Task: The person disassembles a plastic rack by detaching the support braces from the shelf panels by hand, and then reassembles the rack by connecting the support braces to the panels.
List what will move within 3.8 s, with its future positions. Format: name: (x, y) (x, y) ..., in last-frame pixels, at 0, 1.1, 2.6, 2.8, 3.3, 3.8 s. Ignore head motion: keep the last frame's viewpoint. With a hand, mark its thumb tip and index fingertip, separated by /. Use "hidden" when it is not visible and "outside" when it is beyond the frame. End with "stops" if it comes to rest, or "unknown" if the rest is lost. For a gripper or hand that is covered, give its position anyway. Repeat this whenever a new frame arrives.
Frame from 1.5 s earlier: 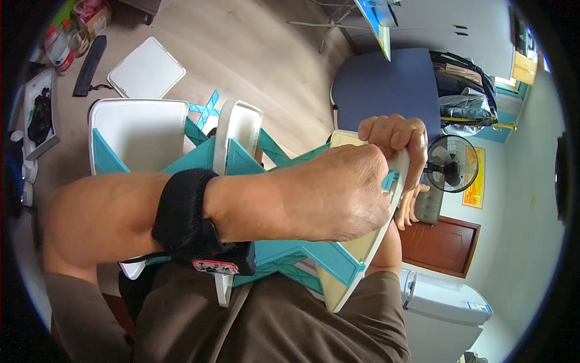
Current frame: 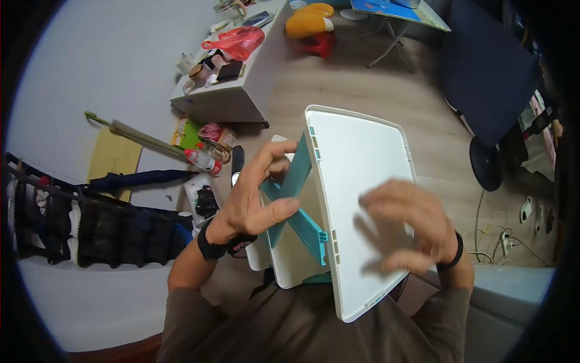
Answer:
left hand: (295, 203)/(294, 146) (348, 253)/(341, 216) (357, 229)/(349, 218) (354, 228)/(346, 217) (347, 227)/(346, 224) (351, 235)/(354, 209)
right hand: (382, 261)/(374, 207) (371, 267)/(371, 255) (376, 274)/(379, 246) (376, 259)/(376, 248) (376, 263)/(377, 252) (378, 261)/(379, 253)

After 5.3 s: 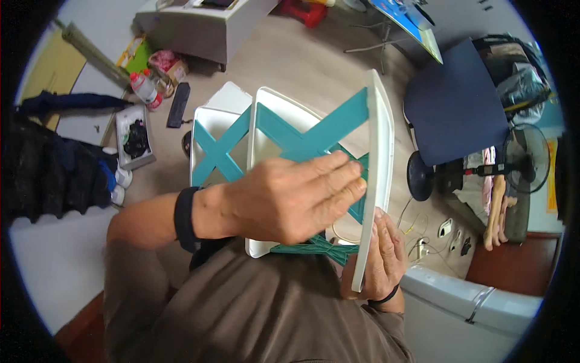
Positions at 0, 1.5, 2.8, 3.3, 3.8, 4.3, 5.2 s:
white and teal plastic shelf rack: (304, 172) (285, 172) (328, 57) (264, 109) (233, 136) (219, 145) (242, 184)
teal X-shaped support brace: hidden hidden (288, 137) (288, 137) (288, 137) (289, 146) (312, 141)
left hand: (334, 207)/(358, 185) (256, 134)/(255, 95) (281, 23)/(281, 4) (236, 83)/(249, 90) (222, 117)/(227, 127) (214, 138)/(215, 147) (228, 164)/(225, 170)
right hand: (363, 247)/(372, 222) (374, 201)/(359, 186) (396, 81)/(392, 60) (305, 112)/(303, 101) (297, 133)/(297, 130) (286, 155)/(292, 142) (309, 146)/(319, 135)

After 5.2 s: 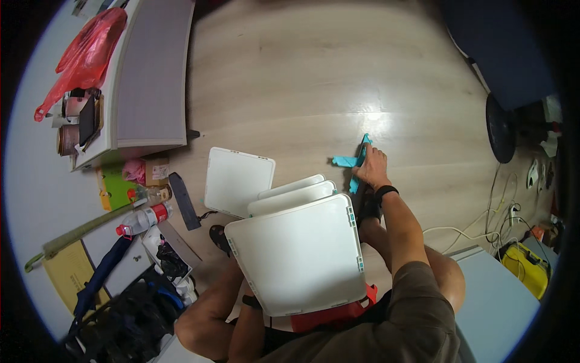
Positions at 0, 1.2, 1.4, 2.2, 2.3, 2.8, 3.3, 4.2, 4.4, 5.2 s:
white and teal plastic shelf rack: (297, 250) (316, 264) (316, 264) (316, 264) (316, 264) (316, 264) (316, 264) (316, 264) (316, 264) (317, 257)
teal X-shaped support brace: (359, 162) outside outside (343, 336) (346, 333) (363, 326) (392, 316) (418, 292) (409, 284) (402, 271)
left hand: (268, 255)/(269, 252) (269, 329)/(276, 294) outside/(316, 340) (311, 308)/(325, 309) (315, 303)/(327, 306) (337, 301)/(344, 306) (351, 306)/(359, 302) (366, 300)/(374, 297) (368, 290)/(373, 288) (373, 284)/(374, 276)
right hand: (359, 166)/(365, 143) outside/(285, 362) outside (357, 347)/(335, 318) (358, 348)/(338, 315) (364, 334)/(358, 309) (395, 321)/(389, 294) (425, 296)/(425, 262) (419, 283)/(416, 247) (407, 272)/(405, 242)

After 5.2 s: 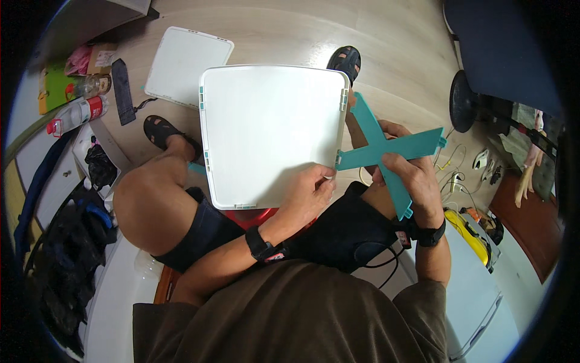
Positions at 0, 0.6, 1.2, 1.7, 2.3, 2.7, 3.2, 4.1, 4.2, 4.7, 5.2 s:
teal X-shaped support brace: (382, 152) (364, 197) (386, 184) (388, 138) (378, 143) (372, 142) (380, 141) (388, 132) (390, 133) (380, 137) (376, 130)
left hand: (333, 181)/(333, 174) (339, 199)/(345, 195) (363, 190)/(357, 192) (342, 61)/(349, 50) (334, 80)/(348, 74) (336, 79)/(342, 75) (344, 74)/(351, 66) (219, 139)/(213, 117) (223, 134)/(220, 115) (221, 135)/(224, 122) (226, 134)/(230, 120)
right hand: (387, 155)/(378, 130) (384, 210)/(364, 185) (377, 175)/(378, 154) (377, 127)/(375, 108) (365, 129)/(365, 113) (360, 127)/(359, 111) (357, 127)/(354, 117) (349, 155)/(353, 153) (351, 156)/(356, 151) (338, 159)/(343, 156) (339, 151)/(343, 153)

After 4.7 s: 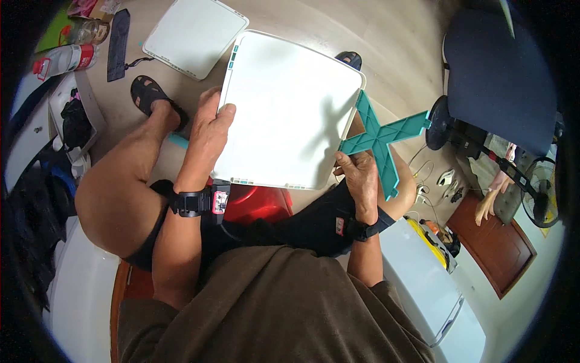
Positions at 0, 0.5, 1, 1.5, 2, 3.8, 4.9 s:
white and teal plastic shelf rack: (287, 111) (287, 112) (291, 99) (295, 92) (262, 74) (312, 112) (312, 112)
teal X-shaped support brace: (377, 137) (375, 131) (387, 93) (394, 64) (372, 47) (421, 116) (421, 116)
teal X-shaped support brace: hidden hidden hidden hidden (182, 145) (171, 146) (215, 142)
left hand: (229, 105)/(232, 93) (232, 106)/(237, 93) (243, 101)/(248, 85) (224, 106)/(222, 83) (199, 145)/(196, 143) (169, 145)/(172, 139) (209, 145)/(213, 137)
right hand: (334, 150)/(336, 149) (337, 143)/(337, 146) (343, 110)/(342, 103) (362, 96)/(360, 84) (261, 119)/(252, 125) (242, 148)/(236, 150) (247, 142)/(240, 141)

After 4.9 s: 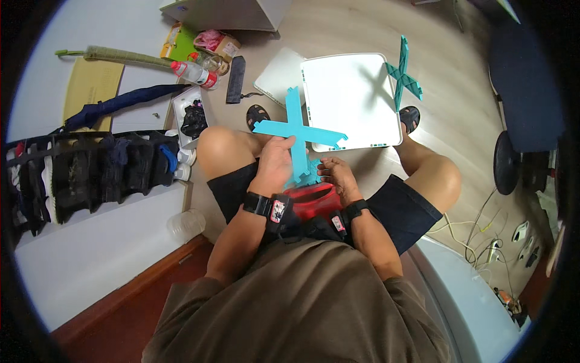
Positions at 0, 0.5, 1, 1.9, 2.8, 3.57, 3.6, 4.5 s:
teal X-shaped support brace: (296, 132) (298, 131) (312, 135) (398, 182) (378, 181) (371, 179) (371, 178) (374, 175)
left hand: (292, 132)/(296, 129) (293, 136)/(297, 127) (309, 144)/(312, 134) (332, 140)/(339, 138) (325, 153)/(330, 148) (329, 156)/(332, 154) stops
right hand: (324, 159)/(319, 159) (335, 160)/(330, 157) (348, 162)/(346, 152) (383, 179)/(403, 167) (366, 179)/(386, 173) (353, 179)/(380, 170) (353, 179)/(380, 170) (354, 169)/(371, 166)

